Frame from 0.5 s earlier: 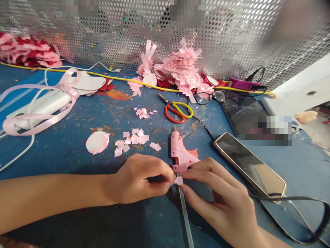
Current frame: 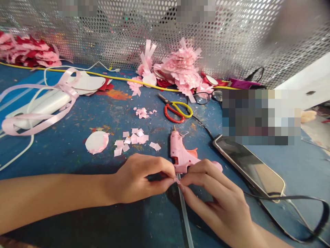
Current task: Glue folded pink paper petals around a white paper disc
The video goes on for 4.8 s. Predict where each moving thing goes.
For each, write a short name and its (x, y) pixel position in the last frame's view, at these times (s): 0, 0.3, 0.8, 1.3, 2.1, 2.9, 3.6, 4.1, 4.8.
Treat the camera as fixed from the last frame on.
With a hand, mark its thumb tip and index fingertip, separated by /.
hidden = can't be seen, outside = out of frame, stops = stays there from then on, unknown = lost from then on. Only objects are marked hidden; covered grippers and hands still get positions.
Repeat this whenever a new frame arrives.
small pink paper petal: (177, 180) (178, 181) (178, 183) (177, 183) (176, 182) (176, 181) (146, 114) (144, 112) hidden
left hand: (172, 179)/(174, 179) (173, 184)/(177, 169) (173, 181)/(177, 187) (173, 182)/(177, 180) (171, 181)/(171, 176) (170, 183)/(176, 177) (141, 120)/(143, 116) (138, 113)/(141, 116) (132, 100)/(135, 102)
right hand: (185, 183)/(181, 186) (185, 181)/(183, 185) (187, 182)/(183, 185) (185, 183)/(181, 187) (184, 181)/(180, 186) (183, 181)/(181, 185) (190, 173)/(189, 174) (190, 168)/(188, 170) (198, 153)/(196, 150)

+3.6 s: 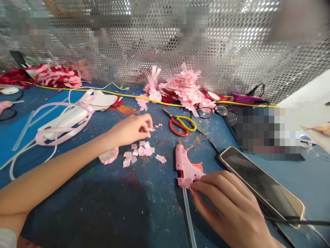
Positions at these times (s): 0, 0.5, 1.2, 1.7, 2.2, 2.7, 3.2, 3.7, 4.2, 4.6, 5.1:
pink hot glue gun: (187, 169) (187, 169) (187, 169) (187, 169) (187, 169) (197, 169) (217, 166) (211, 183) (205, 185) (209, 181) (212, 173)
small pink paper petal: (161, 158) (161, 158) (161, 158) (161, 158) (161, 159) (165, 155) (165, 153) (163, 148) (163, 146) (165, 156) (165, 155)
left hand: (148, 134)/(150, 130) (145, 127)/(147, 130) (140, 117)/(143, 118) (149, 122)/(149, 115) (164, 161)/(163, 159) (168, 155)/(170, 153) (166, 149)/(165, 150) (163, 144)/(161, 145) (163, 147)/(159, 148) (167, 157)/(158, 155) (168, 156)/(160, 147)
right hand: (194, 186)/(192, 187) (193, 182)/(192, 184) (201, 167)/(199, 164) (201, 166)/(197, 165) (203, 181)/(190, 164) (205, 175)/(201, 167) (208, 168)/(206, 161) (208, 175)/(197, 170) (203, 180)/(193, 173) (206, 175)/(197, 171) (199, 172)/(201, 171)

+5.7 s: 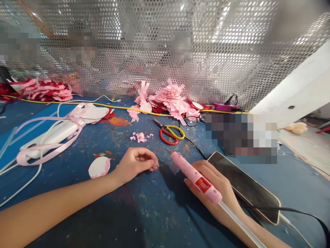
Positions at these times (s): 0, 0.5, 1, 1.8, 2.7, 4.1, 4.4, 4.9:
pink hot glue gun: (194, 177) (194, 189) (190, 188) (180, 175) stops
small pink paper petal: (156, 166) (157, 158) (157, 159) (161, 171) (174, 197) (174, 198) (173, 200) (171, 199)
left hand: (157, 162)/(157, 162) (158, 156)/(156, 156) (158, 157)/(156, 158) (162, 169)/(162, 168) (169, 199)/(169, 193) (168, 202)/(164, 188) (166, 200)/(169, 193) (165, 198)/(170, 194)
right hand: (187, 178)/(187, 175) (190, 183)/(184, 182) (189, 183)/(185, 185) (195, 183)/(187, 172) (185, 203)/(177, 207) (182, 199)/(184, 208) (179, 200)/(185, 204) (179, 200)/(179, 206)

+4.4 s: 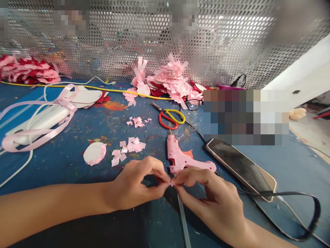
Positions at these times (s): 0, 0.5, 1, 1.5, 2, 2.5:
small pink paper petal: (172, 183) (169, 182) (168, 183) (175, 178) (182, 173) (180, 183)
left hand: (165, 183)/(168, 176) (163, 181)/(168, 178) (161, 181)/(167, 179) (167, 193)/(168, 199) (165, 180)/(179, 150) (178, 185)/(182, 182)
right hand: (179, 183)/(185, 188) (178, 182)/(178, 189) (178, 187)/(172, 190) (177, 198)/(178, 218) (189, 176)/(204, 191) (186, 180)/(192, 181)

